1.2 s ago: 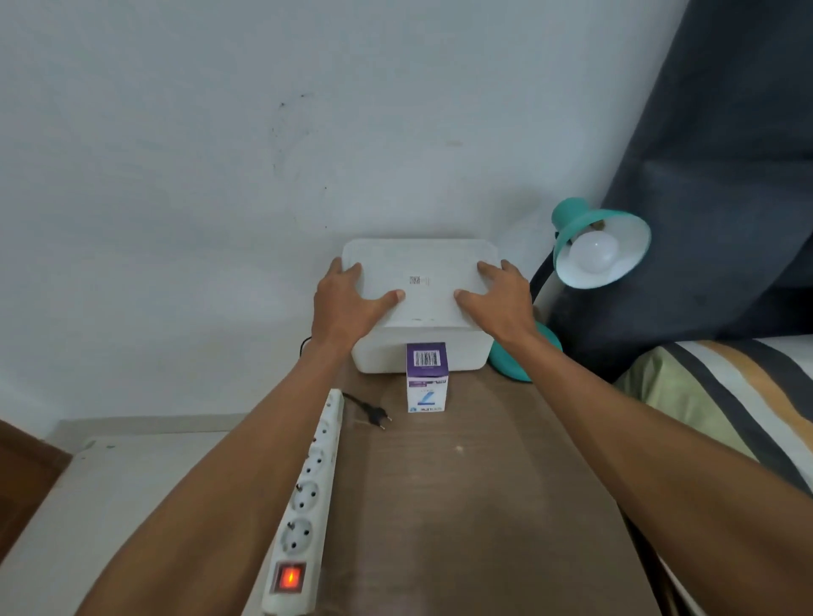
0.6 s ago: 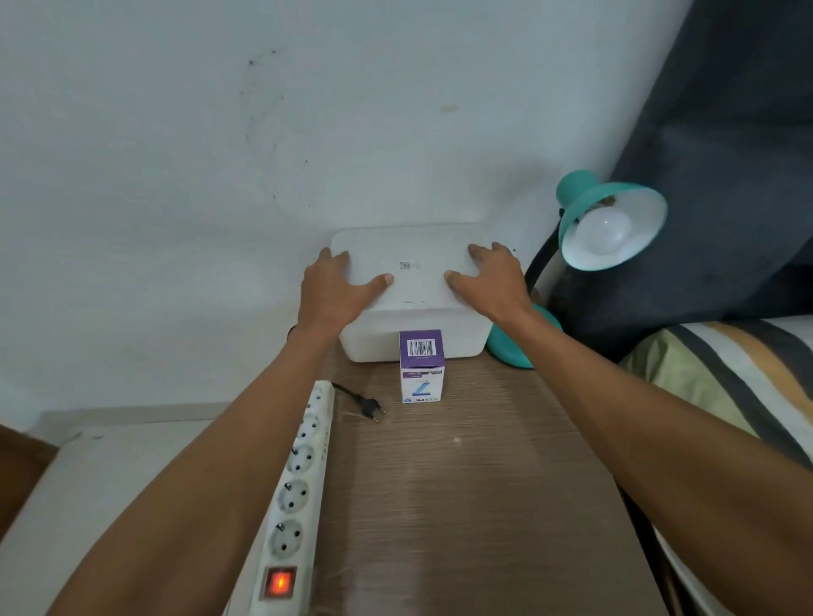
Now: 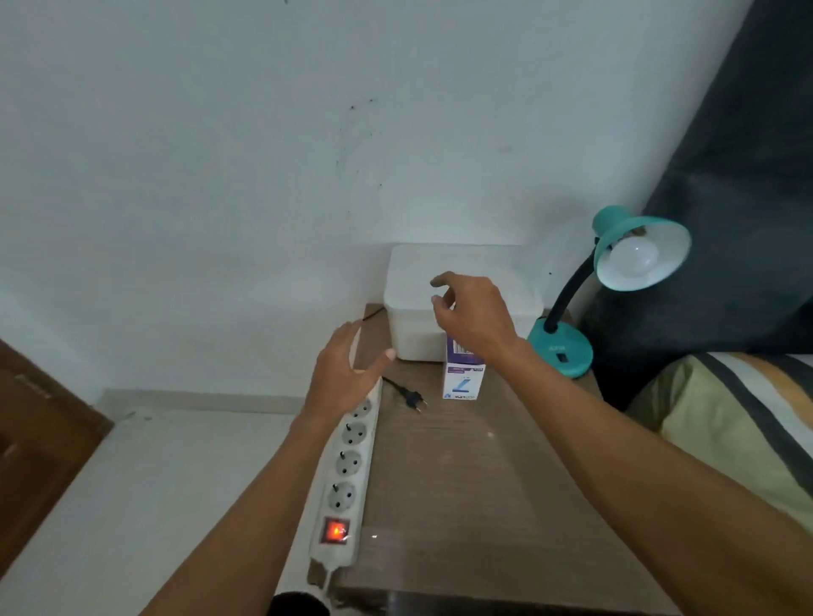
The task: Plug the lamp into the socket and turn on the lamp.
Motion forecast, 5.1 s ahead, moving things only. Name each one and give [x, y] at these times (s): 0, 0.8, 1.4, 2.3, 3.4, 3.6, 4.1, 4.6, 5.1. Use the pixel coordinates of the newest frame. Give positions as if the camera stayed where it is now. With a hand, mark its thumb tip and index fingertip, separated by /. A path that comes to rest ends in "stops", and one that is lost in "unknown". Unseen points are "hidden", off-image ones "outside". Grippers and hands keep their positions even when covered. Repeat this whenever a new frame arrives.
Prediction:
black lamp plug: [413, 400] [407, 399] [364, 392] [363, 409] [351, 409] stops
left hand: [394, 351]/[363, 322] [375, 497]/[344, 412] [372, 494]/[348, 412] [374, 494]/[349, 415] [517, 476]/[510, 433] [568, 426]/[554, 388] [564, 381]/[551, 351] stops
right hand: [439, 296]/[436, 280] [400, 395]/[403, 395] [363, 386]/[364, 379] [358, 409]/[360, 410] [569, 439]/[569, 429] [580, 411]/[586, 394] [568, 387]/[572, 354] [567, 390]/[566, 360] [562, 382]/[566, 356]

